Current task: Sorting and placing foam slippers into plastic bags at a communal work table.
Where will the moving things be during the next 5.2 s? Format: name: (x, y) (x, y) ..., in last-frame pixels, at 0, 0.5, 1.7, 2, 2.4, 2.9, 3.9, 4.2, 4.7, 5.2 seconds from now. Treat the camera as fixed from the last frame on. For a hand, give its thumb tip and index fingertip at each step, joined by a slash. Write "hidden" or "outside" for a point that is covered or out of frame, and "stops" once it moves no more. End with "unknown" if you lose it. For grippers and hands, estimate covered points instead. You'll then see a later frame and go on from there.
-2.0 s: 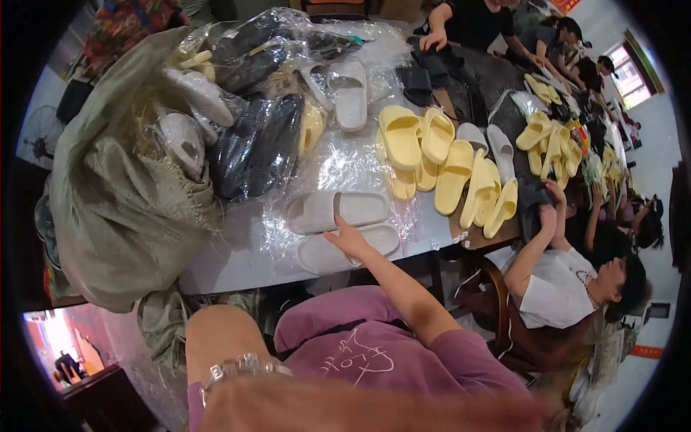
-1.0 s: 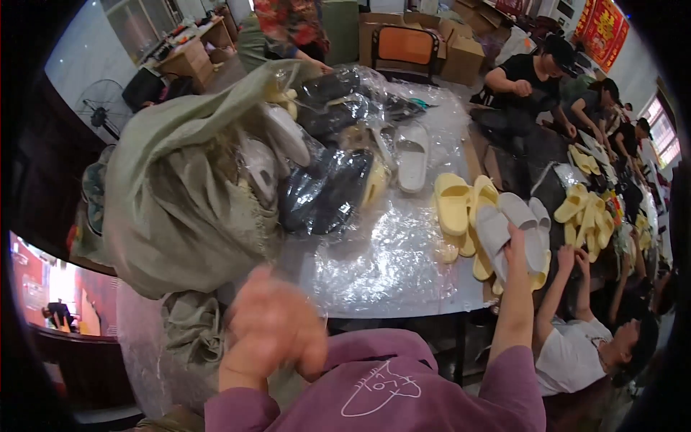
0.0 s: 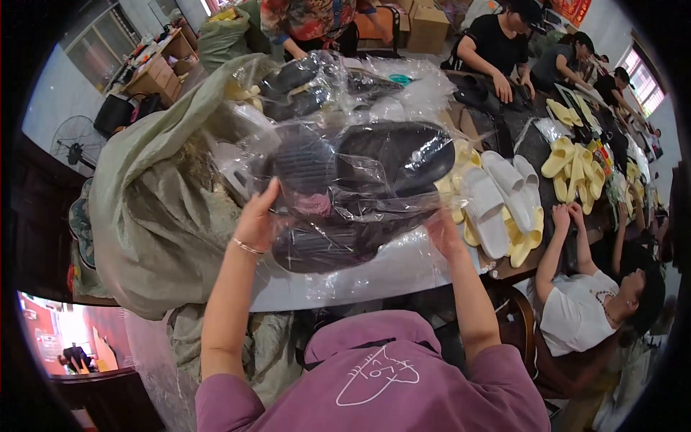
pair of black slippers: (351, 194) (379, 260) (364, 255) (360, 255) (362, 251) (436, 256) (394, 255) (396, 255) (364, 260) (374, 262)
clear plastic bag: (351, 194) (383, 260) (367, 257) (363, 256) (365, 252) (370, 257) (349, 253) (347, 254) (369, 261) (377, 260)
left hand: (273, 178)/(293, 177) (337, 258)/(326, 238) (323, 264)/(311, 259) (308, 253)/(313, 259) (307, 242)/(314, 246) (305, 236)/(307, 240) (336, 248)/(329, 223) (336, 285)/(333, 256) (318, 295)/(309, 261) (372, 284)/(376, 249)
right hand: (443, 209)/(434, 200) (445, 257)/(448, 252) (383, 275)/(374, 249) (366, 265)/(362, 252) (367, 267)/(366, 254) (435, 267)/(434, 262) (401, 270)/(403, 255) (401, 267)/(403, 254) (371, 267)/(364, 257) (409, 248)/(410, 245)

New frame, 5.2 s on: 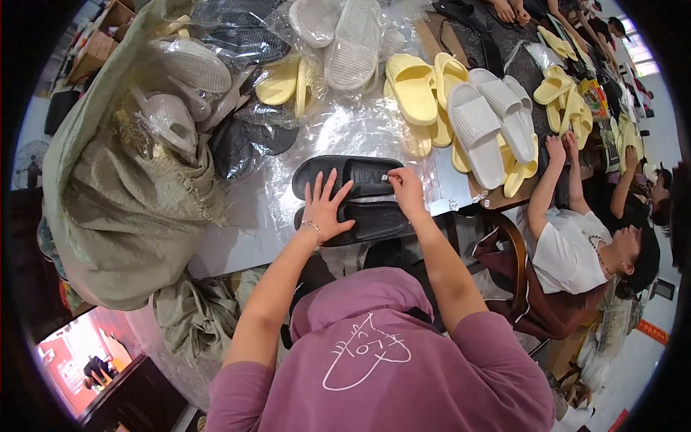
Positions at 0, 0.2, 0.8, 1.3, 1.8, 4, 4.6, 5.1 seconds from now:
pair of black slippers: (351, 199) (356, 198) (360, 199) (359, 201) (362, 199) (534, 98) (536, 90) (536, 90)
stack of clear plastic bags: (345, 151) (345, 151) (345, 151) (345, 151) (345, 151) (345, 151) (348, 170) (357, 169)
right hand: (389, 178)/(390, 174) (387, 177)/(388, 175) (386, 179)/(389, 178) (386, 180)/(388, 179) (385, 177)/(388, 177) (524, 132)/(537, 131) (407, 169)/(421, 162) (416, 146)/(423, 148)

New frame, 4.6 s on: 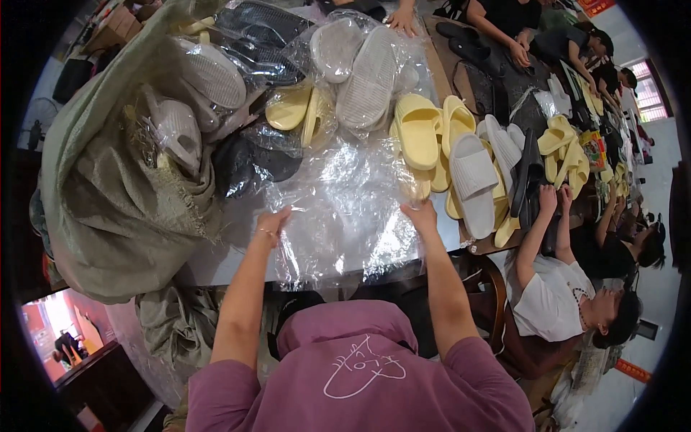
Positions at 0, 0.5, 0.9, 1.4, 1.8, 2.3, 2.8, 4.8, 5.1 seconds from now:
stack of clear plastic bags: (345, 221) (354, 226) (356, 229) (339, 239) (328, 229) (308, 240) (281, 244) (390, 336) (393, 365)
left hand: (289, 212)/(278, 218) (295, 229)/(296, 227) (298, 216)/(288, 215) (272, 237)/(263, 239) (259, 240)/(251, 241) (258, 244)/(252, 240) (240, 246)/(241, 246) (214, 218)/(225, 206) (234, 218)/(237, 211)
right hand: (400, 210)/(414, 203) (411, 189)/(418, 190) (412, 191)/(437, 183) (369, 179)/(369, 166) (413, 170)/(405, 151) (376, 198)/(382, 184) (359, 199)/(378, 184) (428, 212)/(426, 197) (426, 217)/(429, 201)

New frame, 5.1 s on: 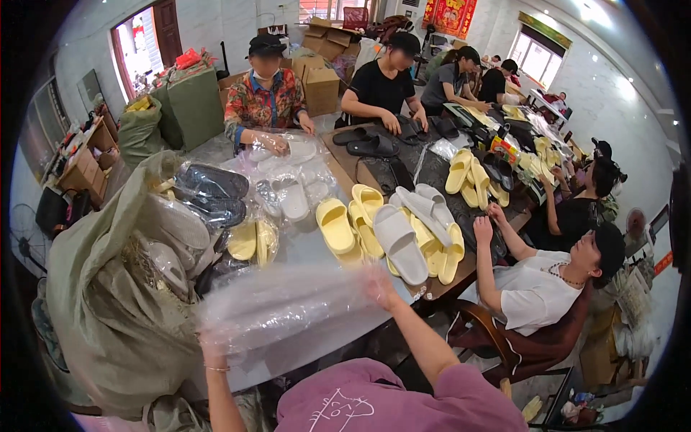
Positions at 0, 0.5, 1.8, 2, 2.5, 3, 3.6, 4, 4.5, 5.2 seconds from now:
stack of clear plastic bags: (292, 305) (320, 336) (307, 309) (304, 307) (301, 310) (308, 313) (297, 317) stops
pair of yellow slippers: (253, 241) (253, 241) (253, 241) (253, 241) (253, 241) (257, 239) (322, 256) (328, 314) (325, 317) (320, 315)
clear plastic bag: (253, 243) (253, 243) (253, 243) (253, 243) (253, 243) (257, 240) (317, 256) (318, 313) (318, 315) (312, 316)
left hand: (225, 324)/(226, 320) (267, 342)/(258, 344) (246, 319)/(237, 323) (274, 326)/(270, 317) (278, 317)/(264, 297) (280, 322)/(265, 302) (263, 321)/(264, 311) (249, 321)/(265, 322) (261, 325)/(266, 324) (267, 329)/(266, 326)
right hand: (366, 284)/(364, 273) (350, 299)/(357, 286) (302, 309)/(299, 284) (299, 310)/(296, 280) (298, 310)/(296, 279) (263, 246)/(267, 248) (287, 269)/(307, 274) (337, 281)/(339, 278) (337, 324)/(327, 305) (320, 319)/(315, 312)

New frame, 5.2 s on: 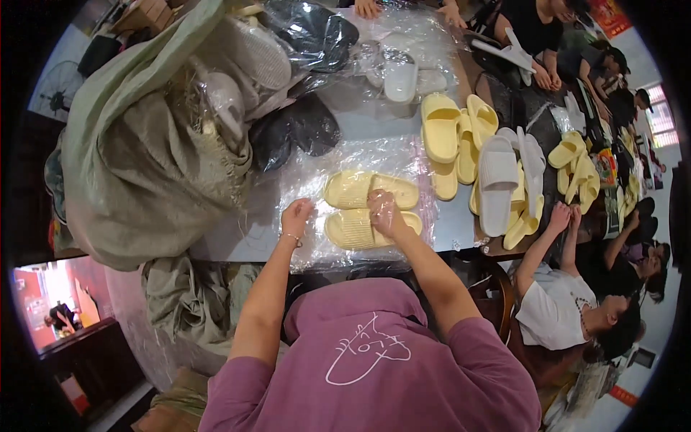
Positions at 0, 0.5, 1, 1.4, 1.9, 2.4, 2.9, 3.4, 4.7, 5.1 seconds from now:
pair of yellow slippers: (371, 210) (478, 221) (384, 214) (389, 215) (376, 210) (377, 207) (354, 222) (362, 215) (346, 208) (345, 209)
clear plastic bag: (362, 207) (361, 206) (352, 208) (352, 208) (351, 210) (347, 211) (354, 209) (354, 202) stops
left hand: (307, 205)/(307, 201) (294, 204)/(294, 205) (311, 211)/(295, 202) (287, 166)/(281, 163) (309, 241)/(309, 219) (301, 245)/(299, 247) (307, 244)/(297, 208) (353, 231)/(343, 188) unknown
right hand: (371, 215)/(369, 206) (472, 228)/(480, 214) (388, 221)/(389, 213) (392, 222)/(394, 213) (371, 217)/(371, 210) (374, 211)/(377, 201) (355, 227)/(355, 222) (409, 206)/(408, 199) (389, 194)/(389, 194) (383, 198)/(386, 193)

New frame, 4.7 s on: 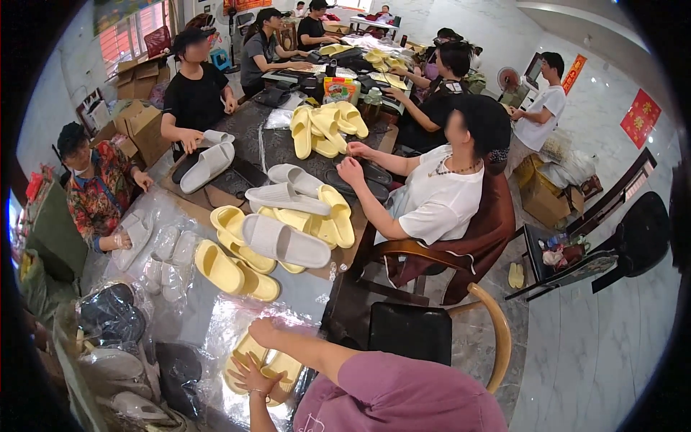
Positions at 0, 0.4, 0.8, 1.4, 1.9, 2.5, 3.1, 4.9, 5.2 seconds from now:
pair of yellow slippers: (265, 365) (264, 366) (263, 363) (267, 359) (264, 367) (261, 373) (261, 344) (277, 209) (277, 209)
right hand: (259, 333)/(260, 332) (259, 340)/(257, 335) (257, 336)/(255, 333) (269, 341)/(269, 340) (325, 300)/(329, 300) (277, 349)/(276, 346) (266, 347)/(260, 344) (326, 212)/(318, 200) (335, 197)/(323, 197)

